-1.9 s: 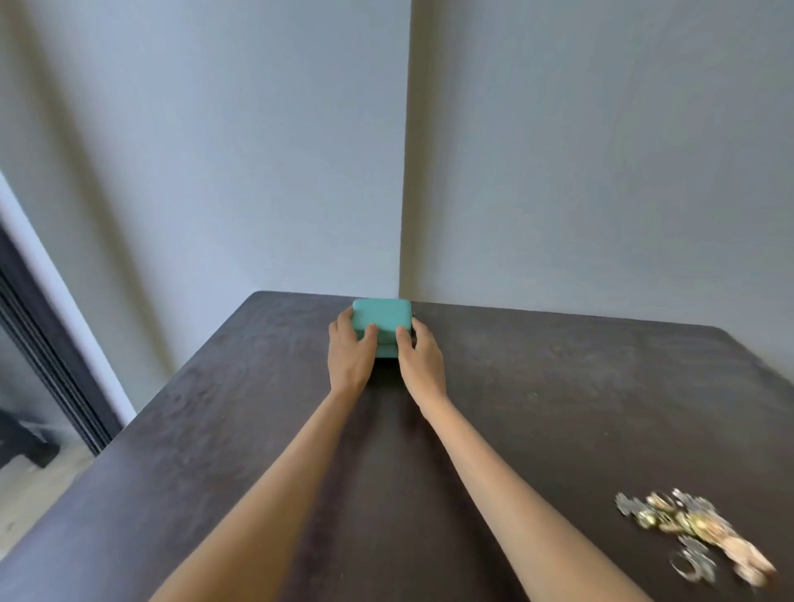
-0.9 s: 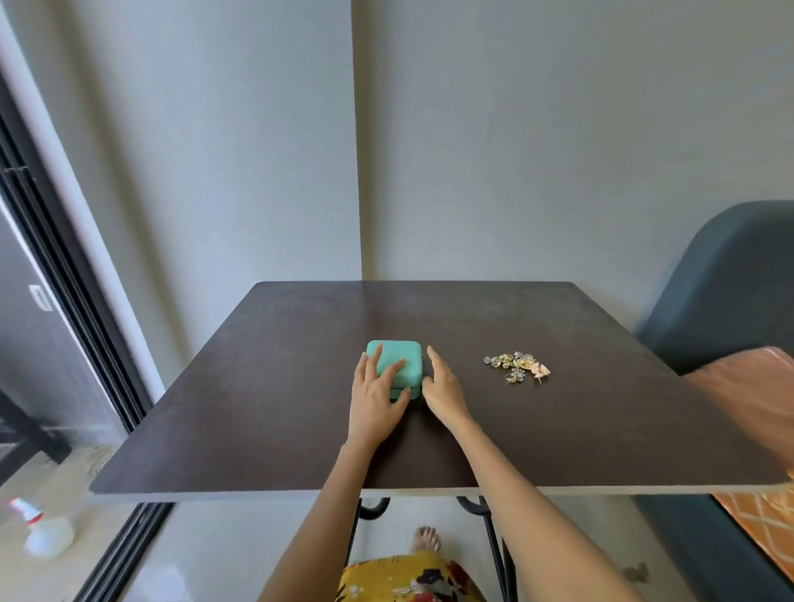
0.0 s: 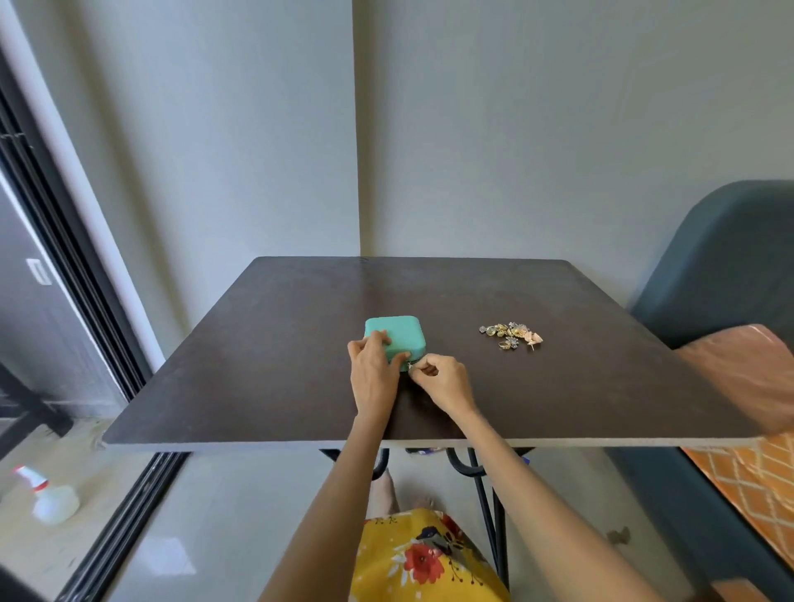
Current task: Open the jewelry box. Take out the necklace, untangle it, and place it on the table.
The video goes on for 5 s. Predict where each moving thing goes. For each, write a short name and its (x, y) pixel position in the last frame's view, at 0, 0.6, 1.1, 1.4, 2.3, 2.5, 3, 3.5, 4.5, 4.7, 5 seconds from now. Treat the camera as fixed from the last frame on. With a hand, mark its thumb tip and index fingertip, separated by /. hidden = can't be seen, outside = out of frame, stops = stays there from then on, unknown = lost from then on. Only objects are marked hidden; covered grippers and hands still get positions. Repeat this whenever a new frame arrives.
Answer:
teal jewelry box: (397, 340) (410, 370) (408, 367) (408, 367) (407, 370) (407, 369) (396, 368) (396, 366) (389, 357) (390, 355) (376, 351)
left hand: (404, 352)/(390, 340) (396, 392)/(397, 370) (394, 382)/(391, 381) (391, 383)/(392, 385) (383, 385)/(385, 378) (375, 383)/(375, 372) (354, 353)/(352, 339) (378, 359)/(361, 329) (354, 314)/(357, 323) (366, 328)/(356, 327) (357, 347)/(359, 326)
right hand: (411, 372)/(411, 376) (407, 386)/(403, 402) (413, 355)/(430, 352) (414, 356)/(432, 349) (416, 357)/(432, 351) (416, 356)/(432, 344) (408, 359)/(417, 342) (423, 343)/(422, 345) (413, 355)/(410, 353) (415, 354)/(412, 351) (400, 348)/(397, 347)

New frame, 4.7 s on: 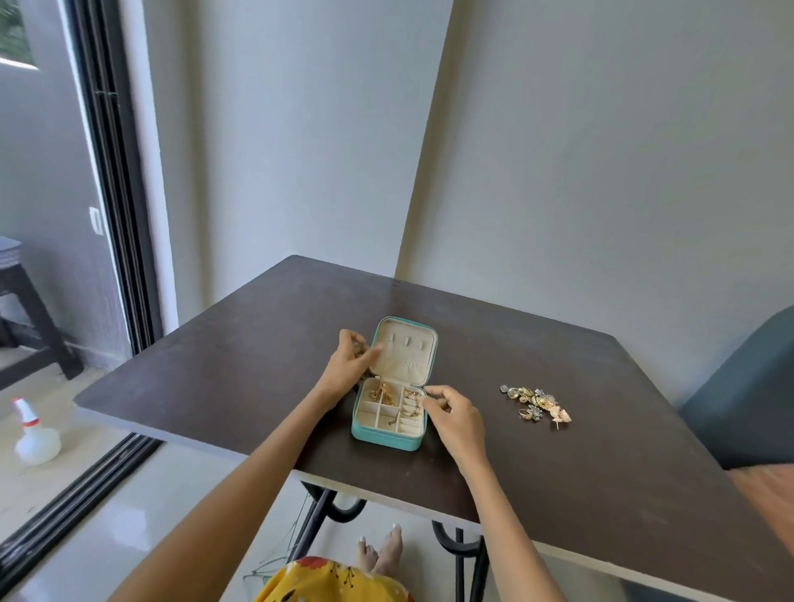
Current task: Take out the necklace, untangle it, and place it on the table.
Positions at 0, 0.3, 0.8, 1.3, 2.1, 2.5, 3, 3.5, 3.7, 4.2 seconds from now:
teal jewelry box: (395, 391) (378, 381) (287, 330) (278, 332) (273, 340) stops
thin gold necklace with pendant: hidden hidden hidden hidden hidden hidden (301, 336) (318, 346) (320, 347) (363, 313)
left hand: (378, 354)/(367, 350) (363, 371)/(371, 349) (277, 333)/(291, 307) (288, 314)/(280, 318) (299, 349)/(303, 354) (304, 352)/(306, 353) (309, 315)/(313, 321) (332, 283)/(334, 290) (357, 305)/(359, 310) (351, 273)/(353, 281)
right hand: (423, 397)/(421, 392) (408, 385)/(406, 383) (320, 342)/(324, 354) (313, 342)/(313, 348) (330, 346)/(319, 344) (330, 350)/(317, 346) (332, 351)/(321, 340) (346, 328)/(342, 328) (353, 326)/(350, 316) (376, 346)/(373, 348)

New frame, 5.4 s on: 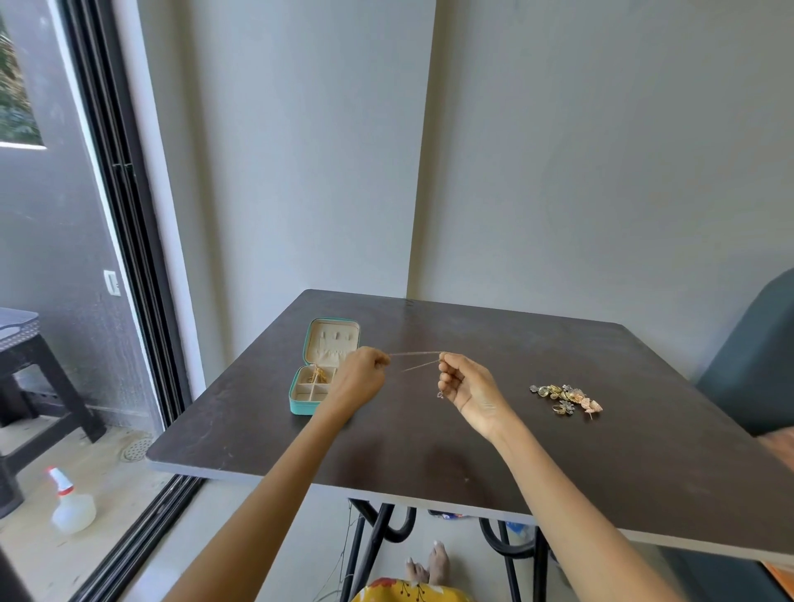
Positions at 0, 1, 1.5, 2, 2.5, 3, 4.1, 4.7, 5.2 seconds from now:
thin gold necklace with pendant: (424, 359) (422, 386) (436, 397) (433, 404) (432, 405) (432, 408) (433, 409) (411, 408) (415, 407)
left hand: (374, 364)/(385, 356) (393, 381)/(397, 379) (419, 362)/(421, 365) (421, 366)/(421, 371) (418, 369)/(418, 374) (410, 365)/(409, 373) (425, 372)/(427, 368) (420, 366)/(423, 366) (425, 362)/(423, 362)
right hand: (441, 360)/(440, 359) (435, 376)/(431, 382) (427, 366)/(423, 371) (427, 369)/(423, 373) (424, 368)/(417, 372) (428, 375)/(424, 379) (427, 369)/(422, 373) stops

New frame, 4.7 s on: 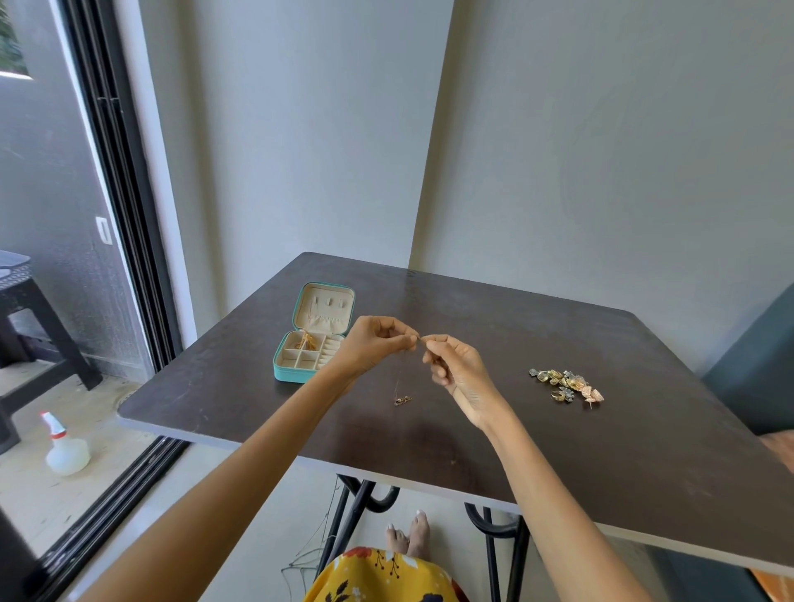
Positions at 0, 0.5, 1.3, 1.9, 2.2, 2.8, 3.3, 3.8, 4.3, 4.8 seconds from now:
right hand: (425, 344)/(420, 345) (424, 338)/(418, 344) (418, 341)/(415, 344) (426, 335)/(424, 328) (422, 337)/(431, 330) (423, 342)/(421, 339) (420, 339)/(419, 339) (428, 336)/(427, 340) (418, 345)/(419, 347) (414, 348)/(420, 348)

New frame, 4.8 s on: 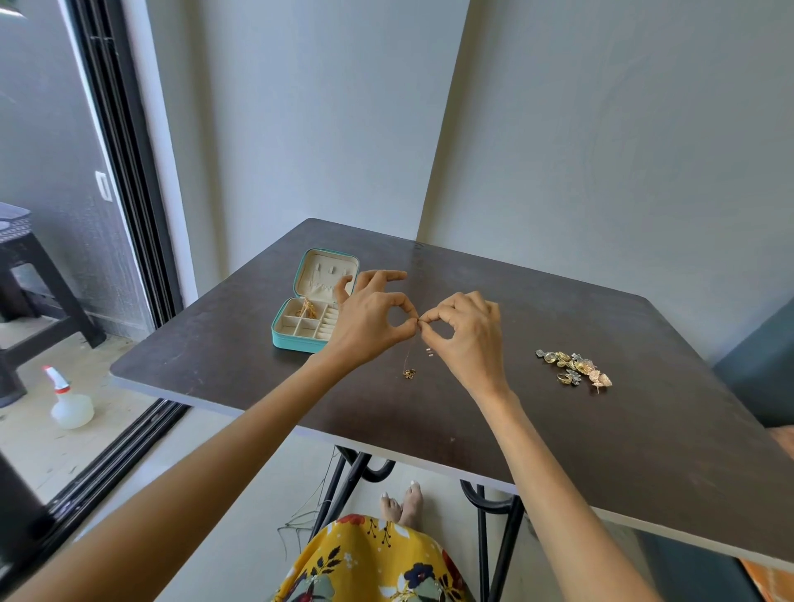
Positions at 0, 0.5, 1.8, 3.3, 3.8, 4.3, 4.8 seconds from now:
left hand: (418, 319)/(413, 317) (415, 315)/(418, 320) (420, 311)/(420, 317) (418, 322)/(418, 326) (414, 319)/(413, 324) (434, 316)/(430, 306) (427, 300)/(431, 296)
right hand: (418, 321)/(424, 322) (422, 314)/(418, 319) (431, 306)/(429, 309) (435, 318)/(434, 312) (420, 325)/(418, 322) (434, 306)/(429, 310) (433, 301)/(426, 302)

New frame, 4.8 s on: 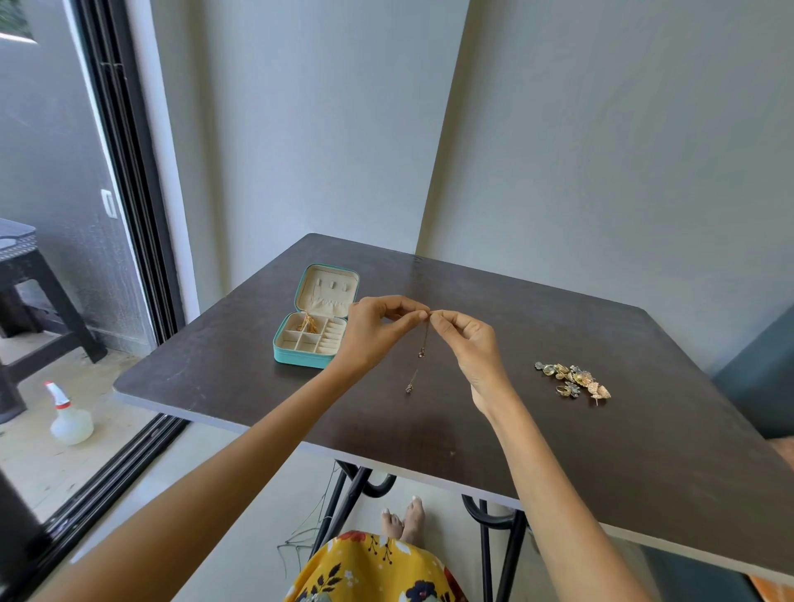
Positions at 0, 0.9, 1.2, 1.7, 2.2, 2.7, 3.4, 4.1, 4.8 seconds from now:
thin gold necklace with pendant: (421, 355) (413, 362) (415, 363) (413, 365) (416, 366) (415, 367) (443, 329) (442, 324) (463, 329)
left hand: (426, 315)/(429, 311) (427, 320)/(423, 319) (425, 320)/(424, 322) (424, 322)/(421, 322) (422, 321)/(424, 321) (422, 324)/(421, 323) (392, 321)/(398, 324) (379, 309)/(375, 318) (393, 300)/(404, 296)
right hand: (431, 315)/(425, 316) (422, 326)/(423, 328) (429, 323)/(429, 323) (425, 323)/(425, 330) (431, 321)/(428, 324) (426, 325)/(426, 330) (492, 323)/(491, 324) (480, 335)/(485, 337) (493, 313)/(489, 303)

